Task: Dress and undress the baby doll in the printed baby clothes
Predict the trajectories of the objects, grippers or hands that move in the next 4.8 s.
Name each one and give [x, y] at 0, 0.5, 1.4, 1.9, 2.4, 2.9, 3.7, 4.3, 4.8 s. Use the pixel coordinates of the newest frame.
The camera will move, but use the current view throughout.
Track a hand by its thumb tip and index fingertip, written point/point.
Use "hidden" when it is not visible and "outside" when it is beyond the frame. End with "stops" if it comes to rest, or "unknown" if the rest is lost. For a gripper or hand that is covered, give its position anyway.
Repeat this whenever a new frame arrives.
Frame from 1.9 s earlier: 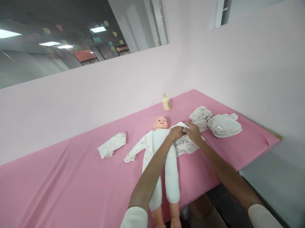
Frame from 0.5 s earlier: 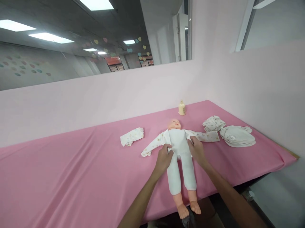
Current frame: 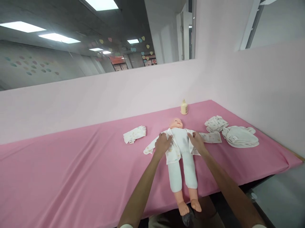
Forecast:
left hand: [171, 136]/[168, 138] [170, 131]/[171, 132] [171, 132]/[171, 131] [171, 131]/[173, 131] [172, 131]/[174, 131] [173, 131]/[175, 131] [174, 131]/[175, 132] stops
right hand: [188, 133]/[190, 136] [182, 134]/[179, 130] unknown

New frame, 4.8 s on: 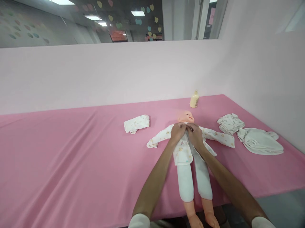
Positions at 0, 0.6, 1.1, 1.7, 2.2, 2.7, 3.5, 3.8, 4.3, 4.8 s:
white printed baby shirt: [186, 140] [185, 140] [186, 140] [185, 140] [188, 140] [189, 139] [190, 139] stops
left hand: [184, 126]/[186, 130] [184, 126]/[183, 130] [184, 126]/[185, 129] [184, 126]/[185, 127] [186, 132]/[186, 134] [181, 131]/[182, 130] [187, 132]/[187, 130] stops
right hand: [188, 127]/[184, 126] [187, 127]/[183, 125] [188, 127]/[186, 125] [188, 128]/[185, 127] [191, 134]/[188, 135] [193, 132]/[193, 136] [194, 131]/[193, 131] stops

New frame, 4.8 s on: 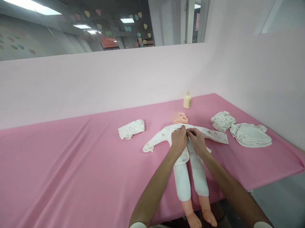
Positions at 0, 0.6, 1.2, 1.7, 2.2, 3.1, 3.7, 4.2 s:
right hand: [187, 131]/[186, 131] [188, 133]/[183, 133] [188, 135]/[185, 131] [186, 135]/[183, 132] [186, 134]/[183, 131] [186, 134]/[182, 131] [184, 135]/[181, 134] [186, 140]/[183, 135]

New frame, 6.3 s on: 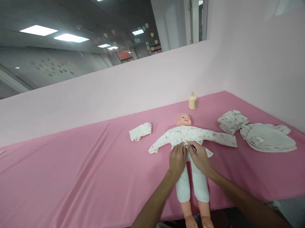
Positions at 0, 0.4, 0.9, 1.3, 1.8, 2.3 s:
left hand: [183, 148]/[185, 146] [185, 148]/[186, 146] [186, 149]/[187, 147] [185, 149]/[187, 148] [184, 150]/[186, 150] [184, 150]/[186, 152]

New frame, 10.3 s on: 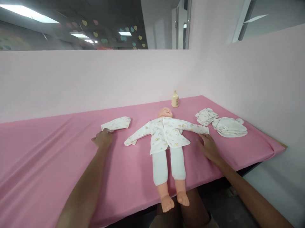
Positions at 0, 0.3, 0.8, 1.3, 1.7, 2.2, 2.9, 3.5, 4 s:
white printed baby pants: [116, 124] [114, 126] [146, 163] [178, 152] [221, 208] hidden hidden hidden hidden
left hand: [111, 132]/[111, 132] [107, 124]/[104, 129] [127, 144]/[131, 142] [144, 145]/[141, 148] [205, 153]/[188, 116] [166, 167]/[149, 152] unknown
right hand: [198, 140]/[198, 134] [199, 139]/[199, 134] [169, 182]/[166, 155] [225, 115]/[222, 123] [204, 134]/[195, 137] [257, 205]/[242, 183] unknown

